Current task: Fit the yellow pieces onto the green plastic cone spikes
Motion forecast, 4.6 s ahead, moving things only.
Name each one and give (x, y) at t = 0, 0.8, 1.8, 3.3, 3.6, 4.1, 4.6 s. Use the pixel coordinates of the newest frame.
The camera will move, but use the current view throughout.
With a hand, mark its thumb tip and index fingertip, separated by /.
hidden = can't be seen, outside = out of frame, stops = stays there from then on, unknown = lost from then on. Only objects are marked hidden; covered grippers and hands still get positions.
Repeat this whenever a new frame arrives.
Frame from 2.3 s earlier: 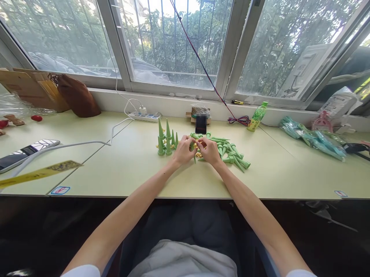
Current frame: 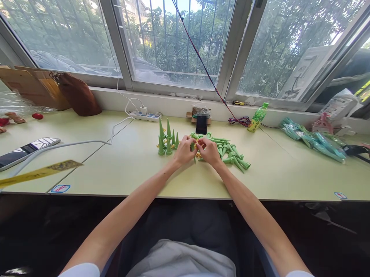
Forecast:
right hand: (197, 144)/(196, 144) (198, 143)/(197, 144) (200, 141)/(199, 143) (203, 139)/(202, 141) stops

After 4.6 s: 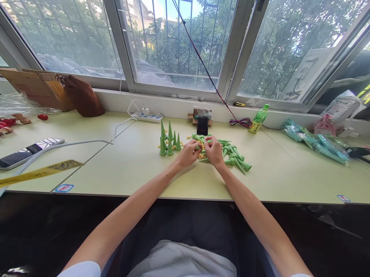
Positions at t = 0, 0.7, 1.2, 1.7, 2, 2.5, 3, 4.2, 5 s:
green plastic cone spike: (197, 147) (194, 145) (187, 138) (173, 126) (174, 127) (175, 128) (177, 129) stops
left hand: (201, 149)/(203, 149) (200, 143)/(197, 146) (193, 136)/(193, 137) (179, 125)/(177, 128) (180, 126)/(177, 129) (179, 126)/(177, 127) (181, 126)/(181, 127) (193, 147)/(192, 150) (187, 151)/(188, 151)
right hand: (206, 142)/(205, 141) (203, 143)/(201, 142) (201, 145)/(197, 145) (201, 146)/(196, 146) (200, 146)/(196, 146) (200, 147)/(196, 147) (200, 147)/(195, 147) (205, 142)/(202, 140) (200, 151)/(199, 151)

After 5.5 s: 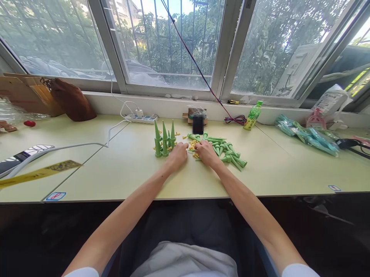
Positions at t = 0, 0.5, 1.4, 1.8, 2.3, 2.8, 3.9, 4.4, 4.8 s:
green plastic cone spike: hidden (200, 139) (198, 144) (197, 144) (193, 134) (191, 132) (197, 140) (196, 140) (195, 142)
left hand: (185, 150)/(188, 150) (190, 143)/(190, 143) (201, 151)/(198, 147) (198, 151)/(194, 148) (196, 143)/(194, 140) (193, 141)/(191, 137) (196, 147)/(196, 145) (196, 146)/(196, 144) (194, 148)/(194, 146)
right hand: (197, 150)/(195, 150) (199, 142)/(195, 141) (203, 137)/(204, 130) (202, 137)/(203, 131) (202, 137)/(202, 134) (197, 153)/(194, 154) (199, 154)/(198, 154) (198, 153)/(196, 151) (198, 148)/(195, 146)

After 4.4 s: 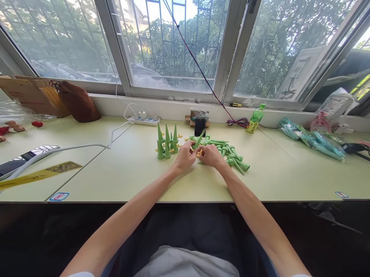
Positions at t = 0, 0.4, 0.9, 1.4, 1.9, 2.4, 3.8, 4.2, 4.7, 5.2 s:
small yellow plastic piece: (199, 153) (199, 149) (200, 145) stops
right hand: (200, 155)/(198, 153) (200, 150)/(197, 148) (200, 146)/(198, 145) (200, 146)/(197, 146) (201, 144)/(198, 144) (202, 142)/(200, 142) (201, 141)/(200, 144) stops

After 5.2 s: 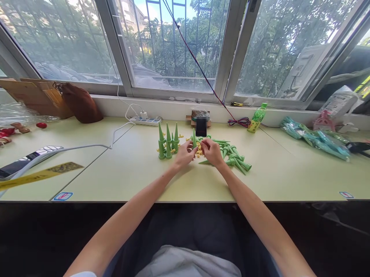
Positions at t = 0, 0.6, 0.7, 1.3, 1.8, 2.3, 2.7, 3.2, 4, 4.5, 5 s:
green plastic cone spike: (194, 141) (194, 141) (194, 141) (197, 143) (199, 143) (196, 146) (195, 145) (195, 141) (196, 144) (198, 150) (198, 141)
left hand: (202, 149)/(197, 147) (202, 144)/(197, 147) (202, 144)/(197, 148) (203, 150)/(199, 147) (202, 150)/(201, 146) (202, 143)/(198, 147) (200, 141)/(197, 146) (203, 146)/(199, 144) (196, 139)/(194, 145) (200, 144)/(197, 141) (199, 143)/(196, 139)

